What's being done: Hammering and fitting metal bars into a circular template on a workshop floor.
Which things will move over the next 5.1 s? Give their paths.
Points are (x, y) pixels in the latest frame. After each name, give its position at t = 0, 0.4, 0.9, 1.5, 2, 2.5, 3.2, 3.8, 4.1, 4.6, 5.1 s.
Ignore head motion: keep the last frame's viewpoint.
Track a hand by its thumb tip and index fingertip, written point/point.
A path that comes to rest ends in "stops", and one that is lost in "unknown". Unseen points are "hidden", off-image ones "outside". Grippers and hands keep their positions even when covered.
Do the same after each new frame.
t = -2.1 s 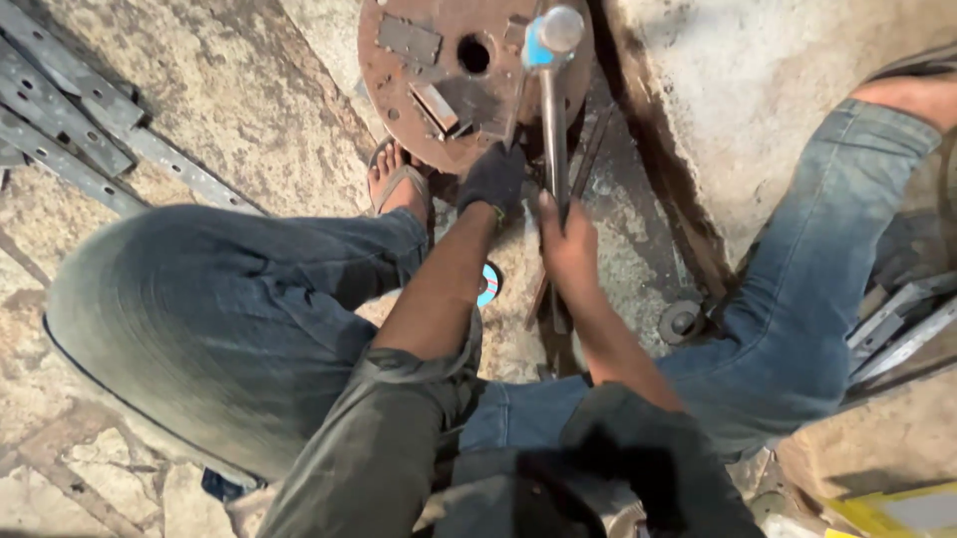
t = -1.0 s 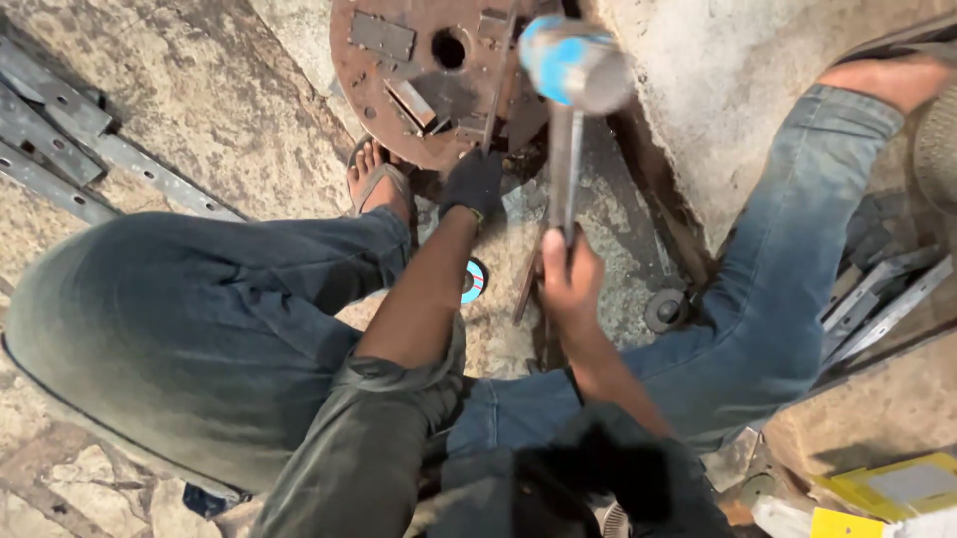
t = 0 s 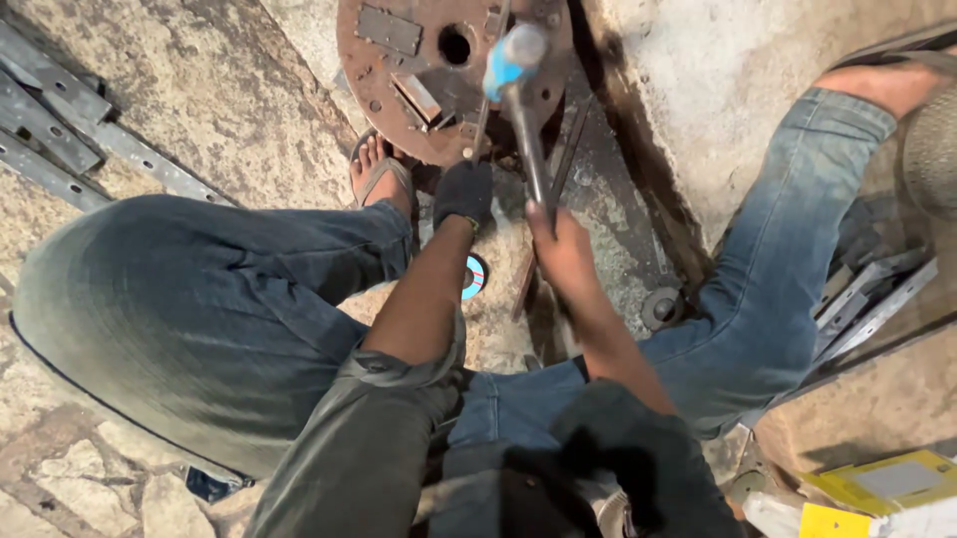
blue-headed hammer with metal handle: (529, 149) (572, 139) (500, 175) (550, 143) (551, 120) (576, 131) (603, 125) (564, 144) (569, 96) (596, 128) (581, 153)
grey flat metal bar with slots: (486, 102) (491, 84) (487, 50) (477, 65) (494, 79) (501, 65) (487, 82) (488, 96) (493, 85) (503, 61) (495, 64)
left hand: (486, 165)/(478, 177) (485, 167)/(479, 175) (485, 152)/(480, 149) (484, 146)/(477, 155) (489, 151)/(480, 162) (496, 124)/(487, 135) (484, 158)/(476, 169) (487, 167)/(480, 180) (490, 169)/(485, 178) (493, 132)/(483, 141) (483, 145)/(472, 152)
right hand: (531, 209)/(541, 229) (554, 209)/(552, 222) (508, 238)/(521, 241) (539, 213)/(538, 226) (538, 191)/(545, 204) (561, 207)/(557, 218) (575, 205)/(565, 213) (554, 213)/(544, 230) (549, 171)/(553, 182) (569, 199)/(563, 207) (564, 206)/(559, 231)

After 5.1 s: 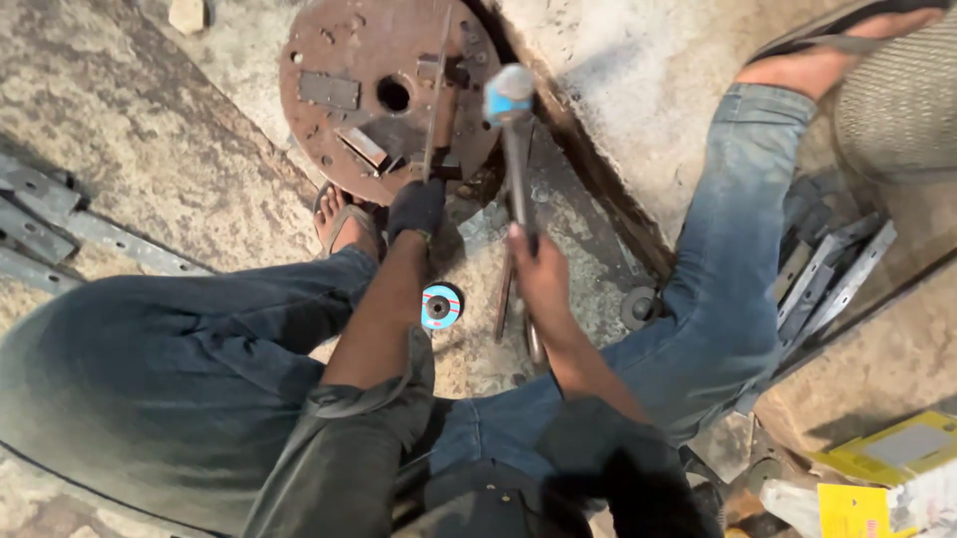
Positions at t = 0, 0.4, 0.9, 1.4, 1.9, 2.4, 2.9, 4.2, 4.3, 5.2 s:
blue-headed hammer with metal handle: (519, 179) (659, 171) (676, 163) stops
grey flat metal bar with slots: (435, 108) (454, 131) (551, 148) (655, 186) (651, 170) (648, 181) (651, 197) (636, 195) stops
rusty brown narrow metal bar: (508, 257) (508, 257) (508, 257) (508, 257) (509, 218) (551, 204) (617, 175) (614, 193) (617, 194) (608, 181)
left hand: (437, 183)/(430, 191) (459, 201)/(446, 210) (541, 218)/(521, 226) (540, 236)/(511, 226) (518, 239)/(502, 234) (550, 232)/(541, 227) (627, 171)/(622, 182) (629, 175)/(626, 179) (632, 175)/(628, 178) (625, 153)/(624, 163)
right hand: (513, 231)/(516, 253) (625, 202)/(641, 210) (597, 189)/(616, 187) (650, 209)/(641, 221) (644, 200)/(632, 203) (635, 209)/(631, 202) (639, 219)/(632, 222) (627, 209)/(621, 217) stops

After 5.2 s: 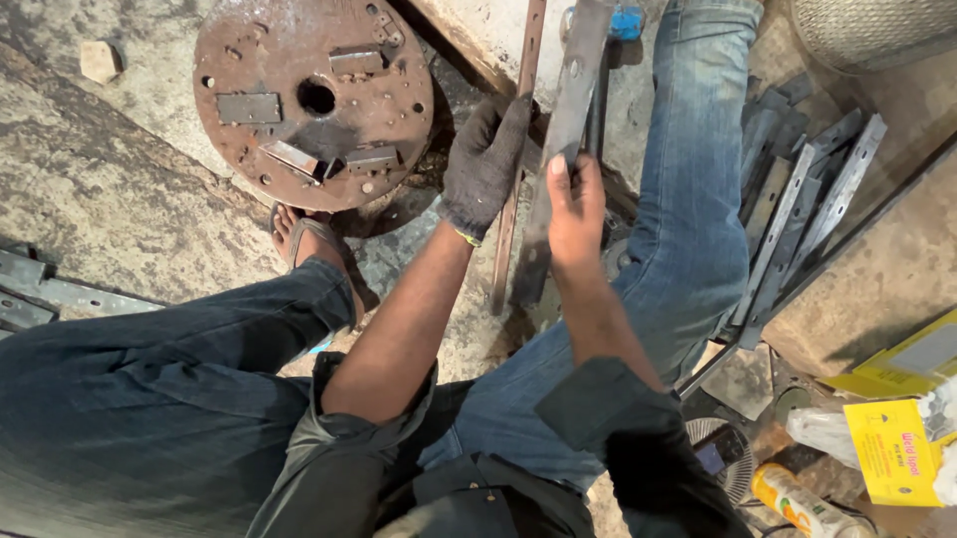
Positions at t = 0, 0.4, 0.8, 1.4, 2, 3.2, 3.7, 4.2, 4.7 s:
rusty brown narrow metal bar: (519, 142) (528, 150) (535, 149) (533, 153) (538, 147) (534, 152) stops
left hand: (523, 109)/(531, 118) (534, 119)/(538, 120) (540, 125)/(539, 131) (537, 127)/(537, 132) (543, 131)/(540, 122) stops
right hand: (558, 165)/(553, 167) (552, 163)/(549, 166) (555, 162)/(553, 170) (554, 161)/(551, 168) (578, 157)/(577, 147) (559, 161)/(557, 142) (556, 158)/(557, 141) stops

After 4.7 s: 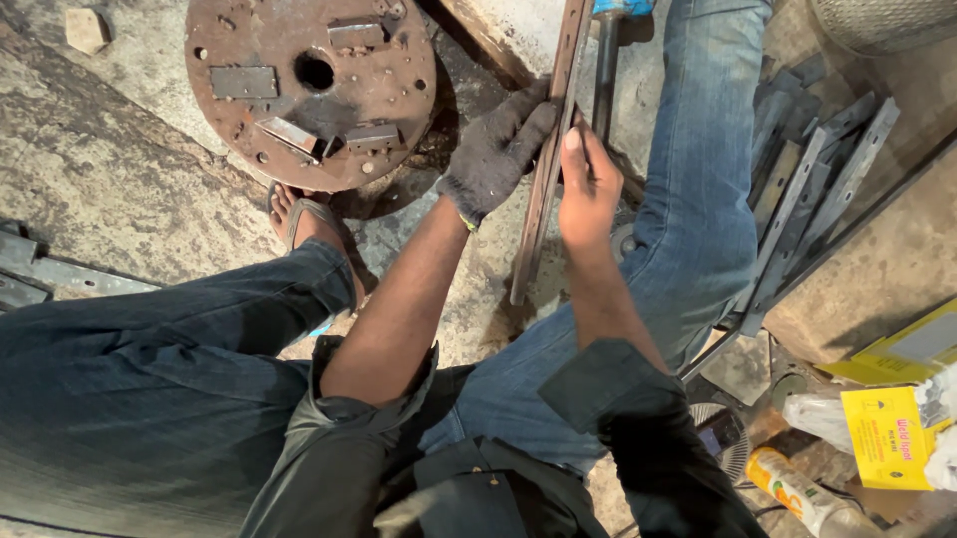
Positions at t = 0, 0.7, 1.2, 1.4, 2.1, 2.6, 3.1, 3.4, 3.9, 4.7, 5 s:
blue-headed hammer with metal handle: (606, 72) (606, 72) (606, 72) (606, 72) (606, 72) (606, 72) (606, 72) (597, 70) (612, 34) outside outside
grey flat metal bar with slots: (567, 126) (566, 125) (563, 126) (560, 127) (558, 130) (553, 142) (527, 113) (504, 96) (536, 45) (526, 56) (511, 61)
rusty brown narrow metal bar: (549, 131) (544, 134) (545, 133) (542, 133) (537, 136) (480, 179) (469, 147) stops
left hand: (553, 113)/(546, 84) (552, 113)/(546, 86) (549, 112)/(543, 85) (550, 112)/(540, 82) (546, 113)/(534, 82) (486, 189)/(468, 184) (507, 181)/(514, 196) (485, 140)/(486, 153) (530, 61)/(527, 92) (522, 71)/(512, 104) (500, 102)/(489, 143)
right hand: (571, 140)/(577, 115) (572, 139)/(574, 115) (566, 142)/(571, 116) (557, 142)/(567, 115) (557, 141)/(566, 114) (545, 141)/(560, 132) (540, 113)/(570, 105) (574, 158)/(617, 161) (573, 158)/(568, 176) (554, 124)/(558, 143) (555, 130)/(560, 149)

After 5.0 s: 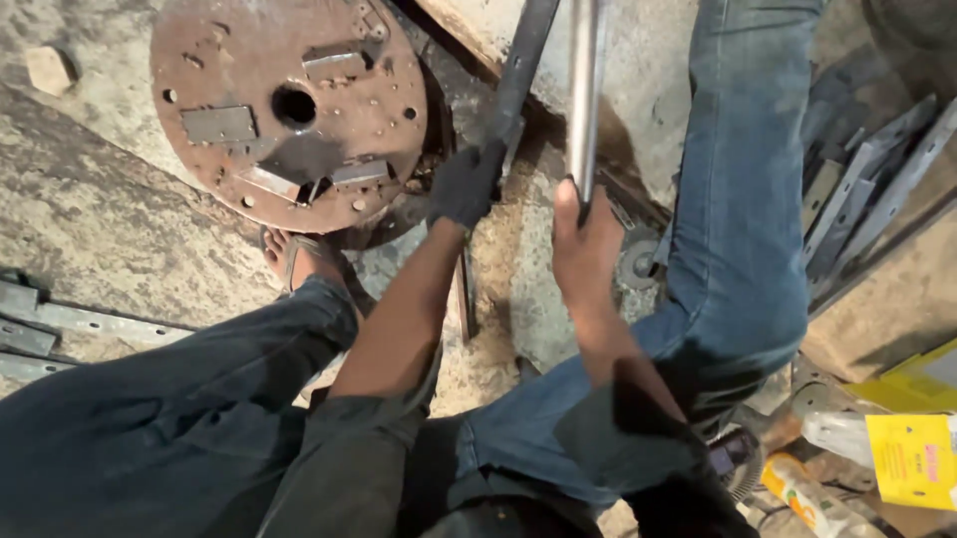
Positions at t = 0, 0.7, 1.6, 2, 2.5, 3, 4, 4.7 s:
blue-headed hammer with metal handle: (585, 75) (643, 54) (567, 81) (575, 64) (585, 61) (571, 57) (615, 95) (615, 95)
grey flat metal bar with slots: (511, 93) (521, 91) (513, 65) (521, 95) (530, 109) (522, 105) (546, 124) (566, 156)
rusty brown narrow metal bar: (462, 262) (462, 262) (462, 262) (462, 262) (462, 262) (462, 262) (462, 262) (458, 242)
left hand: (502, 141)/(490, 179) (508, 143)/(495, 176) (517, 81)/(504, 105) (513, 128)/(511, 157) (512, 185)/(511, 209) (510, 190)/(507, 216) (557, 255)/(524, 249) (464, 238)/(446, 234)
right hand: (563, 189)/(569, 200) (583, 157)/(583, 159) (548, 194)/(558, 190) (560, 153)/(561, 178) (564, 144)/(568, 167) (544, 148)/(539, 173) (532, 129)/(541, 131) (571, 204)/(547, 190)

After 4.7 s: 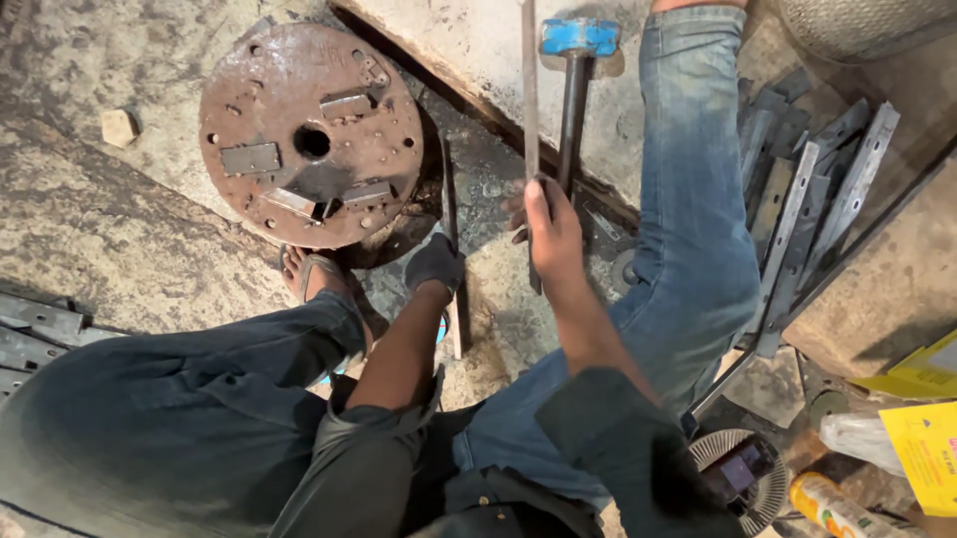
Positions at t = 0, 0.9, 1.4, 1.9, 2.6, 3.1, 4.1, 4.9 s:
rusty brown narrow metal bar: (452, 242) (498, 161) (512, 150) (508, 151) (507, 153) (505, 152) (507, 154) (517, 160)
left hand: (462, 254)/(447, 252) (511, 152)/(504, 120) (523, 145)/(510, 110) (515, 140)/(506, 109) (515, 139)/(506, 112) (520, 141)/(503, 111) (519, 137)/(521, 114) (527, 139)/(520, 110)
right hand: (537, 185)/(520, 183) (530, 176)/(532, 164) (542, 167)/(522, 169) (537, 165)/(519, 165) (535, 166)/(517, 168) (531, 172)/(519, 171) (542, 169)/(534, 158) (557, 167)/(527, 191)

